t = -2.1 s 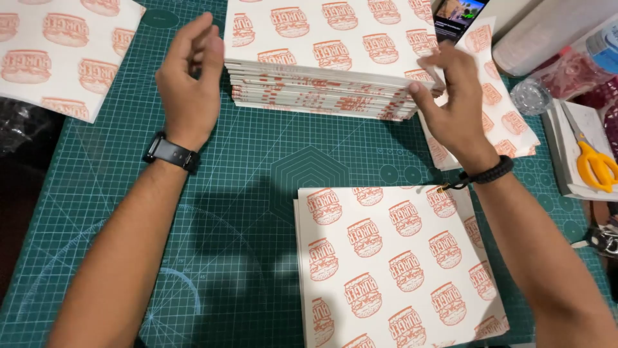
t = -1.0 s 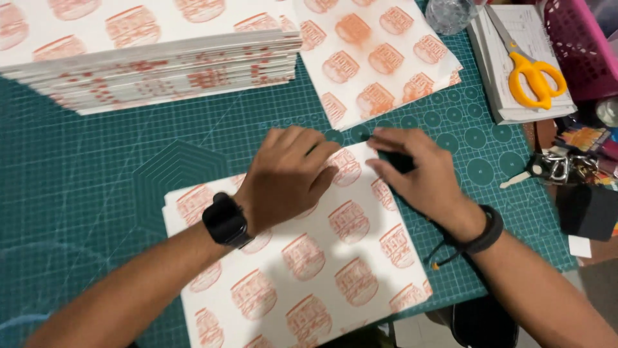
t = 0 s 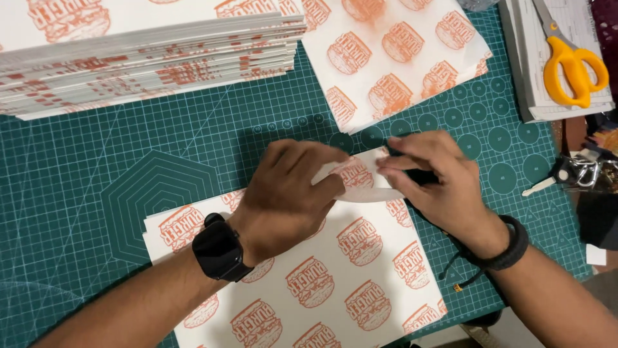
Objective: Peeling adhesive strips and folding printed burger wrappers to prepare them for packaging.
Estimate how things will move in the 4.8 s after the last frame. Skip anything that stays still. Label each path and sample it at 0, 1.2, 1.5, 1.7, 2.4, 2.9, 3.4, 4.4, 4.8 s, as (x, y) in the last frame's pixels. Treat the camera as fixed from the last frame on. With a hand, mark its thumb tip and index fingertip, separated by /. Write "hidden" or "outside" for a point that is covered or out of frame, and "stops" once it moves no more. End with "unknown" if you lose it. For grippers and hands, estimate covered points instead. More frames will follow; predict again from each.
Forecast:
left hand: (334, 178)/(334, 186) (337, 180)/(352, 185) (344, 183)/(354, 191) (333, 184)/(343, 192) (330, 183)/(356, 182) (333, 183)/(355, 187) (329, 180)/(350, 189) (338, 188)/(344, 192) (340, 192)/(341, 192)
right hand: (384, 173)/(394, 144) (385, 170)/(386, 152) (393, 167)/(402, 140) (384, 173)/(388, 168) (384, 171)/(391, 149) (381, 174)/(394, 148) (383, 173)/(393, 147) (395, 185)/(407, 171) (383, 168)/(384, 153)

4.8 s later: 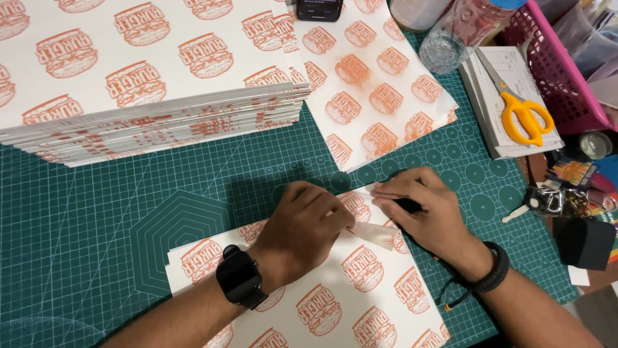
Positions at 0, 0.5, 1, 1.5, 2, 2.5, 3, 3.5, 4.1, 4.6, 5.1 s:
left hand: (343, 222)/(343, 222) (344, 221)/(344, 224) (342, 219)/(345, 218) (344, 222)/(346, 222) (344, 219)/(344, 220) (344, 220)/(342, 219) (343, 219)/(343, 218) (341, 221)/(342, 221) (345, 219)/(343, 216) (343, 215)/(350, 211) (336, 215)/(343, 221)
right hand: (378, 200)/(378, 187) (380, 195)/(381, 178) (380, 199)/(384, 177) (390, 196)/(392, 181) (394, 207)/(398, 196) (386, 208)/(386, 196) (376, 205)/(376, 195) (382, 197)/(382, 179) (389, 207)/(398, 189) (401, 148)/(406, 128) (314, 41)/(309, 15)

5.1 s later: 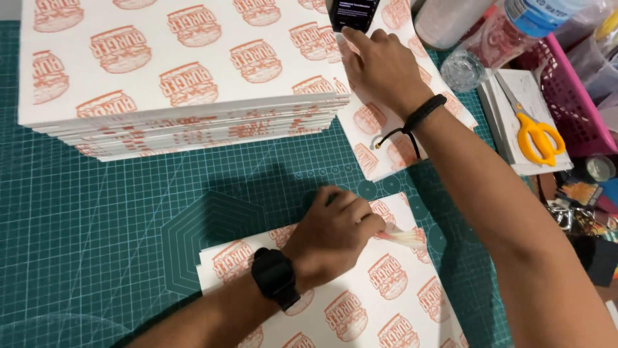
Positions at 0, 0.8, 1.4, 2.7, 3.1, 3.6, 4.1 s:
thin stack of printed burger wrappers: (336, 303) (338, 302) (342, 301) (350, 295) stops
right hand: (348, 52)/(345, 27) (366, 83)/(361, 60) (411, 214)/(411, 195) (427, 217)/(426, 209) (415, 214)/(418, 208) (412, 218)/(415, 209) (412, 218)/(412, 209)

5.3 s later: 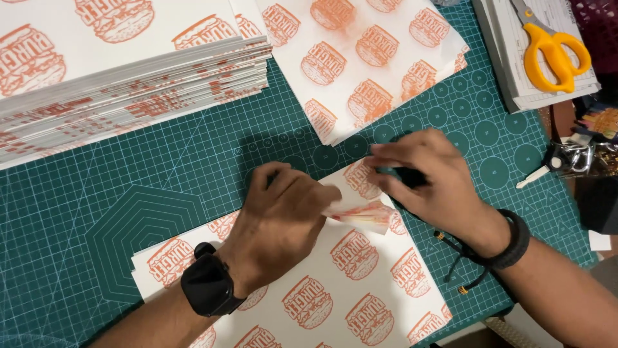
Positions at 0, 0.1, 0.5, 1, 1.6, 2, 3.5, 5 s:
right hand: (369, 175)/(372, 154) (372, 177)/(374, 157) (373, 181)/(372, 155) (372, 174)/(372, 153) (376, 182)/(375, 169) (373, 178)/(372, 157) (371, 175)/(371, 161) (387, 180)/(386, 169)

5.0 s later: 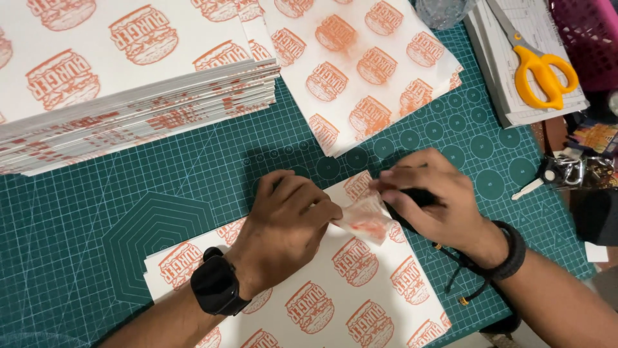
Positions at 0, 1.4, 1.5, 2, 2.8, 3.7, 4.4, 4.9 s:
right hand: (386, 189)/(385, 180) (371, 192)/(370, 178) (371, 194)/(370, 182) (383, 189)/(382, 182) (374, 198)/(374, 175) (370, 189)/(368, 168) (381, 188)/(384, 170) (380, 184)/(381, 168)

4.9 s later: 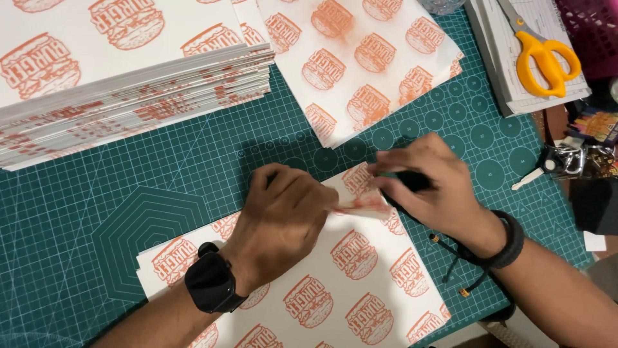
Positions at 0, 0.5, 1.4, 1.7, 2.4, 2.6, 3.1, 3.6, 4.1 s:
left hand: (320, 197)/(330, 206) (320, 203)/(334, 190) (315, 196)/(336, 207) (322, 201)/(335, 203) (314, 199)/(335, 206) (309, 199)/(338, 206) (325, 200)/(339, 197) (318, 206)/(346, 206) (323, 217)/(353, 226)
right hand: (380, 176)/(381, 159) (370, 185)/(372, 156) (373, 182)/(376, 156) (371, 189)/(374, 168) (377, 178)/(381, 158) (371, 178)/(373, 165) (397, 219)/(410, 181) (365, 255)/(357, 199) (374, 230)/(356, 213)

